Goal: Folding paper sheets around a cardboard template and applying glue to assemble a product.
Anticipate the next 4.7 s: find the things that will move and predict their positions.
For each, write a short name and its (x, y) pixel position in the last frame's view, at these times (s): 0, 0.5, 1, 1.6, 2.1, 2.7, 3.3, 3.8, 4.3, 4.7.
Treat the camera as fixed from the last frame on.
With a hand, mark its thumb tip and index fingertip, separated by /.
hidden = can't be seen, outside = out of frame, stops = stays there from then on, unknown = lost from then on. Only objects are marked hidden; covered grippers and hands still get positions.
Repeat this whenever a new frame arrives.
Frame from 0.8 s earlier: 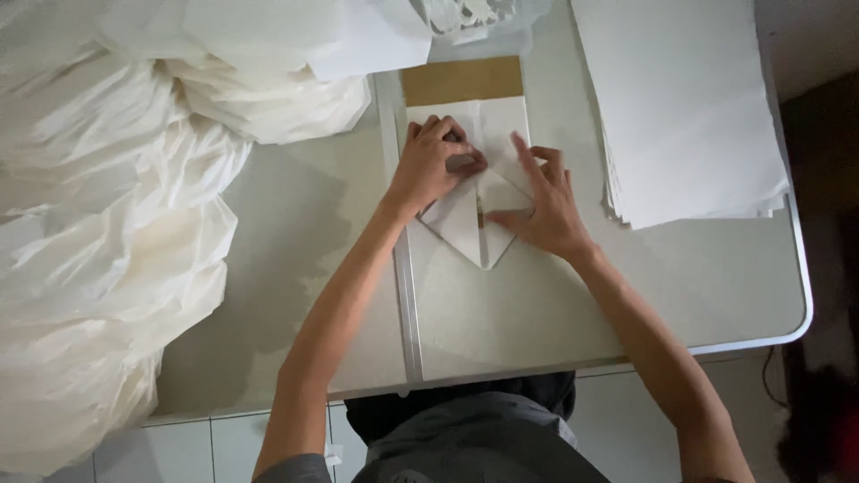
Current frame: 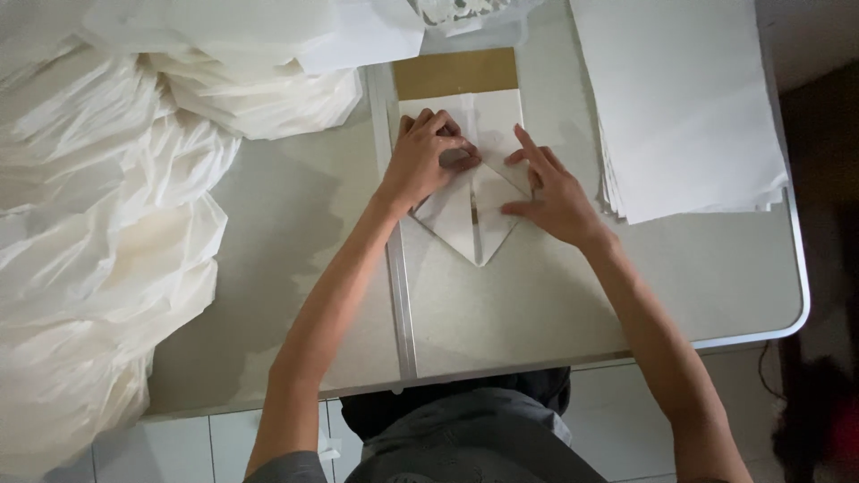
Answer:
left hand: (480, 161)/(468, 154) (477, 162)/(470, 154) (475, 162)/(471, 157) (468, 160)/(456, 154) (459, 154)/(451, 160) (478, 163)/(470, 149) (475, 157)/(467, 147) (470, 150)/(465, 144) (460, 142)/(467, 146) (462, 147)/(461, 145)
right hand: (500, 215)/(520, 130) (479, 225)/(509, 129) (472, 230)/(504, 129) (437, 219)/(471, 110) (420, 225)/(460, 114) (458, 269)/(470, 164) (486, 183)/(486, 161) (486, 176)/(487, 161) (457, 197)/(461, 163) (455, 201)/(460, 173)

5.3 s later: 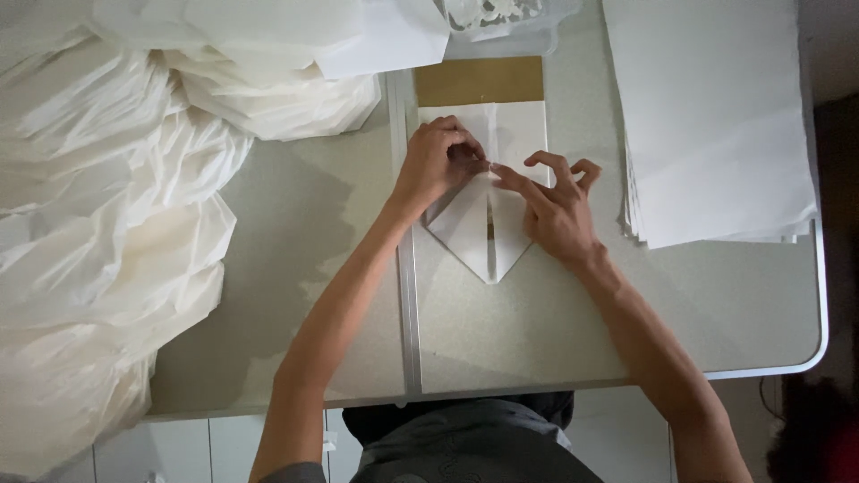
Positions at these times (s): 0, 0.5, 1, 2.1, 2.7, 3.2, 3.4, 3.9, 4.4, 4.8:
left hand: (487, 163)/(485, 160) (483, 165)/(486, 159) (487, 163)/(485, 158) (465, 184)/(467, 178) (460, 201)/(460, 189) (472, 209)/(467, 205) (479, 203)/(465, 203) (496, 225)/(469, 202) (478, 214)/(469, 203) (465, 205)/(464, 203)
right hand: (544, 195)/(495, 167) (524, 207)/(479, 179) (542, 191)/(489, 163) (514, 195)/(511, 153) (517, 206)/(514, 151) (518, 209)/(509, 167) (518, 207)/(510, 169) (529, 192)/(520, 147) (509, 212)/(506, 157) (519, 193)/(515, 157)

